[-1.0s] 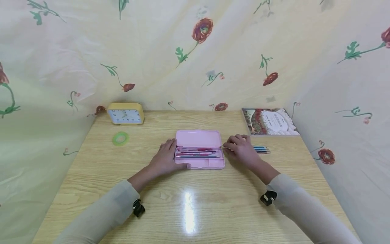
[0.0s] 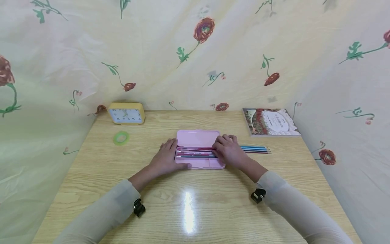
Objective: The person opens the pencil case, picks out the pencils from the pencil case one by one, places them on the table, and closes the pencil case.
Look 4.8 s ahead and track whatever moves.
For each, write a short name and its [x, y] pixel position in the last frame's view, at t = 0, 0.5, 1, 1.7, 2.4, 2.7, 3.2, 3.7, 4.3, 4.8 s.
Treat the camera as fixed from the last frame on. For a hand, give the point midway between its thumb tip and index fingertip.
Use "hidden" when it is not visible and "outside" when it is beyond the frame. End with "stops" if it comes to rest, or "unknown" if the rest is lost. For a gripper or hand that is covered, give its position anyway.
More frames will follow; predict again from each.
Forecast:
red striped pencil: [198, 150] [199, 150] [198, 150] [199, 146] [224, 144] [237, 145] [248, 151] stops
right hand: [219, 151] [210, 150] [200, 150] [205, 146] [231, 145] [242, 147] [252, 153] stops

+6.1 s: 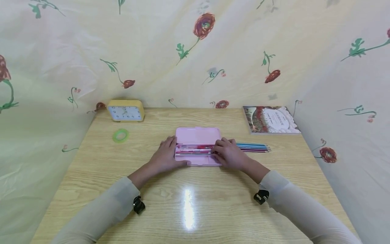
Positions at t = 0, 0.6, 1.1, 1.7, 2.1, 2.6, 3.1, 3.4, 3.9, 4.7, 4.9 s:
dark green striped pencil: [197, 155] [197, 154] [197, 153] [198, 148] [208, 146] [232, 145] [247, 149] stops
right hand: [218, 156] [204, 155] [200, 155] [203, 149] [213, 146] [233, 146] [251, 150] [250, 152] [250, 152] [227, 153] [221, 156]

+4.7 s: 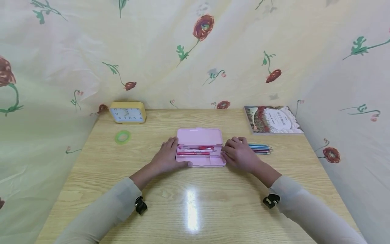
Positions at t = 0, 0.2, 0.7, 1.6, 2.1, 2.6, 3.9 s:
red striped pencil: [200, 155] [200, 155] [200, 155] [199, 154] [199, 154] [199, 153] [245, 153]
right hand: [228, 154] [222, 156] [218, 157] [216, 156] [203, 156] [203, 155] [249, 152]

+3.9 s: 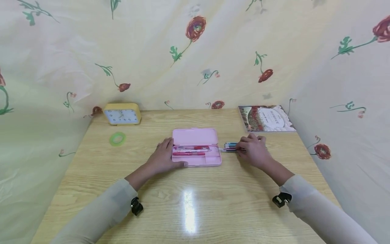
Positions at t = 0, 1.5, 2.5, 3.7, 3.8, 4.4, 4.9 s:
right hand: [244, 151] [245, 154] [220, 138] [212, 127] [211, 128] [199, 151] [196, 155]

